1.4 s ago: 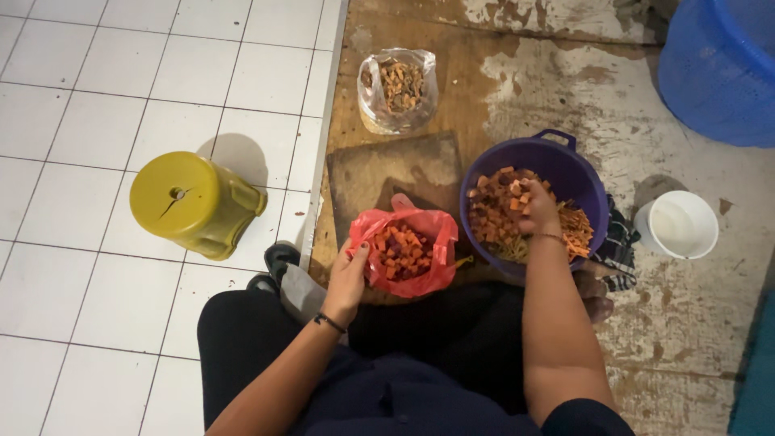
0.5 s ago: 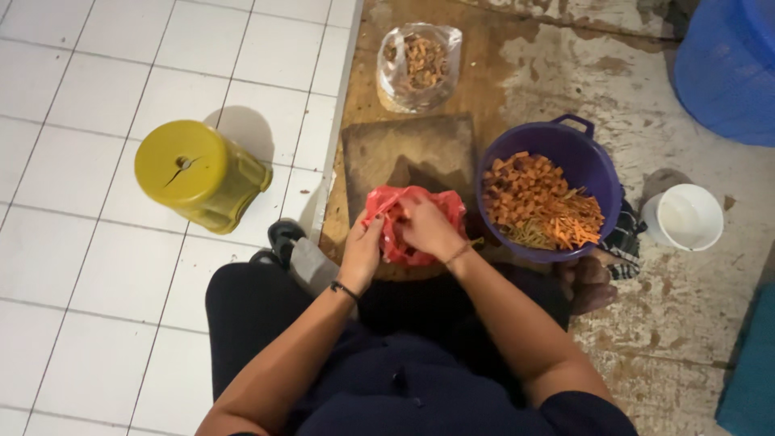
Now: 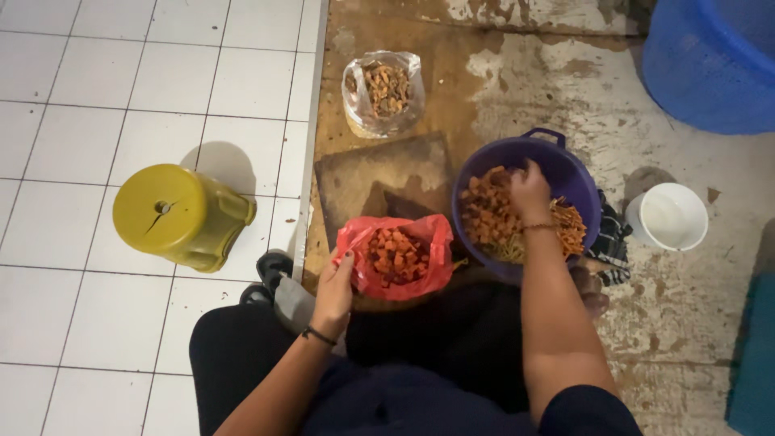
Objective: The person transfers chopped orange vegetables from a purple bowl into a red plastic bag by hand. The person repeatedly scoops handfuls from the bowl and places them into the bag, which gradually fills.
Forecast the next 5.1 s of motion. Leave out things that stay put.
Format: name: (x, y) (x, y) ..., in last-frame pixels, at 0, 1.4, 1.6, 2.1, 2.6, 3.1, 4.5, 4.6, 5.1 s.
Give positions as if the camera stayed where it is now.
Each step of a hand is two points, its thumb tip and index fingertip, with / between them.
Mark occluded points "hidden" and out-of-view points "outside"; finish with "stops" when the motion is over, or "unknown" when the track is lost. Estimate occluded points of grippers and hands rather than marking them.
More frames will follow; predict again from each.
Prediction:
handful of diced carrots: hidden hidden hidden (508, 182) (431, 223) hidden hidden hidden hidden
right hand: (515, 168)/(523, 155) (462, 205)/(476, 178) (465, 207)/(477, 177) (498, 181)/(503, 171) (435, 228)/(427, 210) (383, 261)/(370, 239) (465, 222)/(471, 197) (465, 216)/(472, 191) (472, 210)/(468, 192)

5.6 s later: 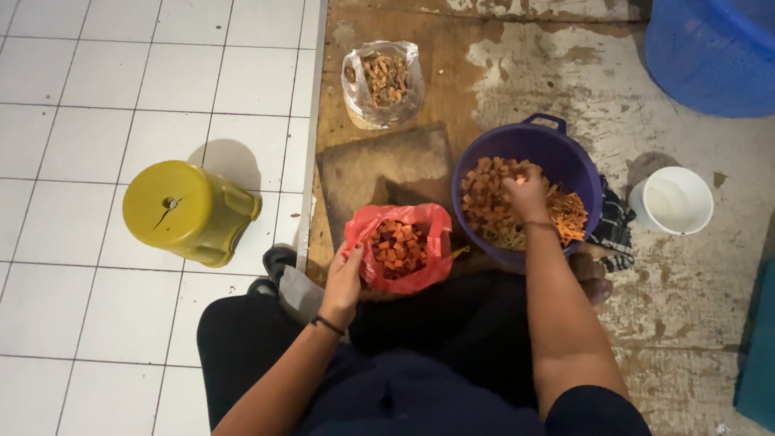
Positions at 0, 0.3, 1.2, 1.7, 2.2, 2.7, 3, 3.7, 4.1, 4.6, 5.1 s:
handful of diced carrots: (518, 179) (483, 186) hidden hidden hidden hidden hidden hidden hidden hidden hidden
handful of diced carrots: hidden hidden hidden hidden hidden (495, 182) (514, 190) (383, 244) hidden hidden hidden
right hand: (505, 179)/(513, 169) (478, 188)/(479, 170) (472, 183)/(476, 155) (478, 192)/(479, 172) (480, 187)/(480, 177) (494, 179)/(493, 173) (514, 172)/(514, 172) (386, 256)/(380, 235) (474, 191)/(463, 179) (513, 175)/(508, 168) (470, 208)/(475, 175)

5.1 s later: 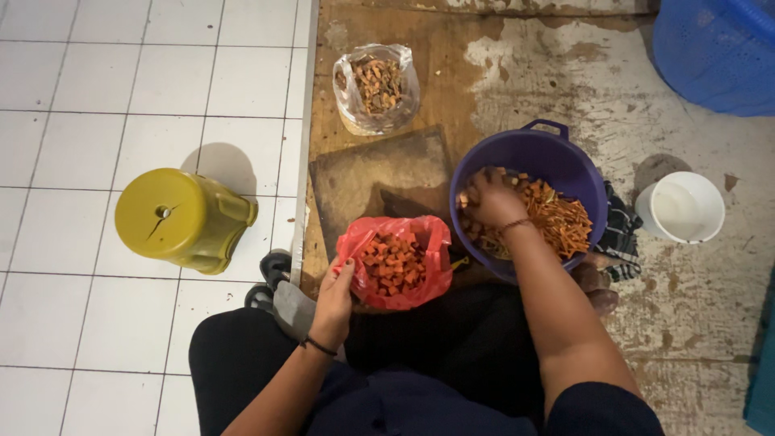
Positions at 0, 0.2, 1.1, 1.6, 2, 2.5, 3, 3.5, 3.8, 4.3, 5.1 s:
red plastic bag: (394, 262) (393, 260) (394, 261) (390, 251) (392, 252) (388, 252) (387, 241) (389, 246) (387, 252) (388, 252) (390, 259)
handful of diced carrots: hidden hidden (505, 176) (508, 185) (438, 209) hidden hidden hidden hidden hidden hidden
left hand: (350, 263)/(360, 248) (352, 262)/(363, 249) (353, 261)/(363, 249) (351, 248)/(363, 244) (351, 245)/(361, 236) (349, 248)/(359, 240) (257, 219)/(263, 208) (317, 241)/(318, 229) (324, 231)/(326, 225) (343, 257)/(341, 245) (348, 259)/(345, 242)
right hand: (467, 213)/(472, 179) (467, 210)/(471, 179) (497, 180)/(503, 171) (504, 177)/(507, 174) (450, 221)/(447, 207) (376, 261)/(364, 243) (397, 266)/(387, 257) (398, 272)/(388, 268) (396, 284)/(384, 277) (390, 285)/(381, 280) (451, 233)/(447, 224)

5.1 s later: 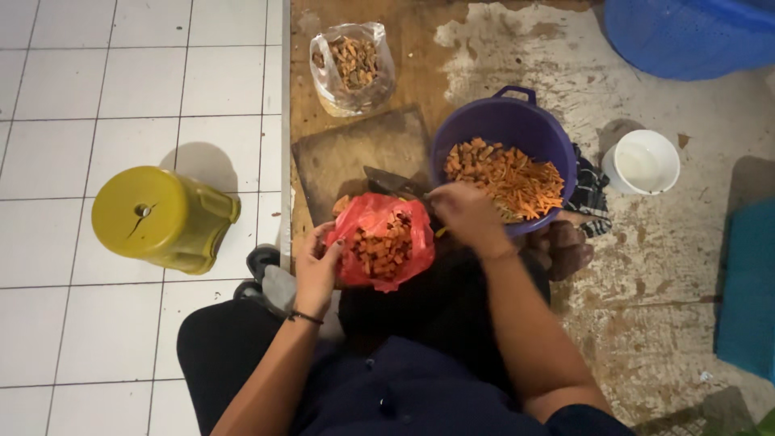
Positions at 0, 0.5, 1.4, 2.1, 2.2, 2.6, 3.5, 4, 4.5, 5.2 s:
handful of diced carrots: hidden hidden hidden (486, 159) (485, 159) (408, 190) hidden hidden hidden hidden
left hand: (340, 244)/(335, 228) (346, 246)/(342, 225) (351, 246)/(348, 225) (349, 245)/(344, 225) (348, 244)/(343, 224) (349, 242)/(342, 219) (349, 243)/(343, 220) (349, 245)/(344, 221) (349, 246)/(345, 225) (354, 238)/(349, 218)
right hand: (439, 208)/(434, 200) (463, 165)/(461, 158) (453, 170)/(451, 152) (505, 141)/(488, 142) (502, 138)/(486, 139) (418, 184)/(408, 179) (452, 153)/(456, 145) (410, 195)/(407, 188) (459, 165)/(463, 150) (451, 188)/(441, 176)

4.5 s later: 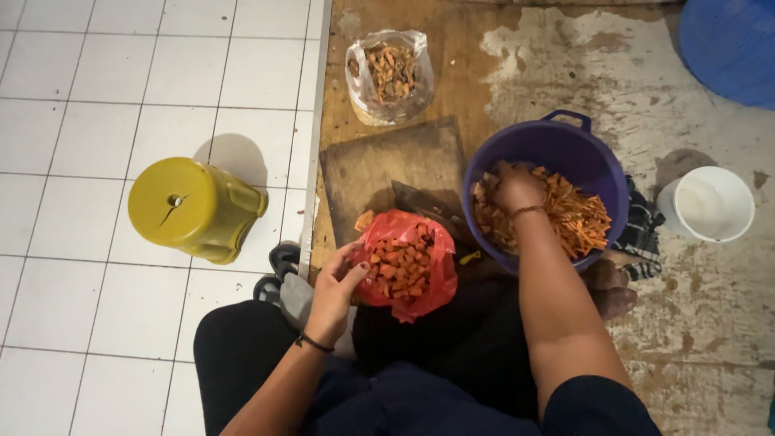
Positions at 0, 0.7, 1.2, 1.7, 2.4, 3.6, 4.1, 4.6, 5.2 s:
handful of diced carrots: (487, 183) (478, 201) hidden hidden hidden hidden hidden hidden hidden
handful of diced carrots: hidden hidden hidden hidden hidden hidden (504, 188) (414, 243) hidden
right hand: (492, 185)/(498, 169) (480, 217)/(471, 203) (432, 220)/(426, 210) (482, 195)/(487, 179) (509, 190)/(504, 176) (482, 197)/(479, 187) (499, 187)/(500, 180) (423, 245)/(417, 237) (505, 218)/(496, 206)

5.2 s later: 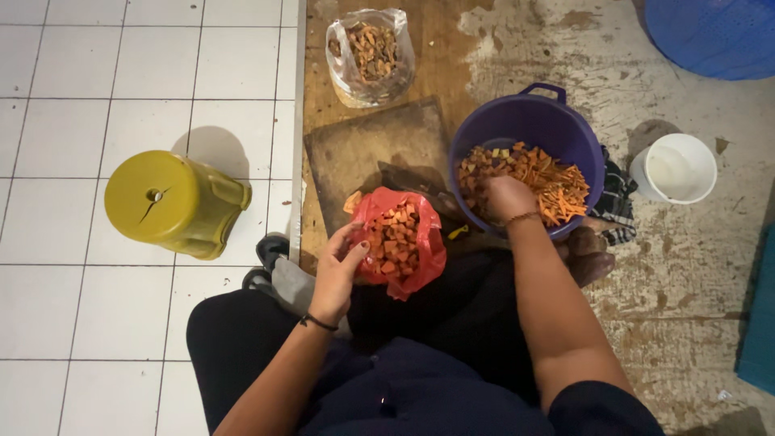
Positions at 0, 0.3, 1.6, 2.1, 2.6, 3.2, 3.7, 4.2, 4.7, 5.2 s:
handful of diced carrots: hidden hidden hidden (479, 183) (400, 229) hidden hidden hidden hidden hidden
right hand: (493, 197)/(484, 187) (501, 186)/(497, 177) (472, 174)/(470, 165) (491, 174)/(486, 164) (414, 235)/(397, 220) (475, 181)/(472, 157) (463, 177)/(466, 162) (478, 170)/(473, 160) (419, 233)/(405, 218) (474, 200)/(469, 191)

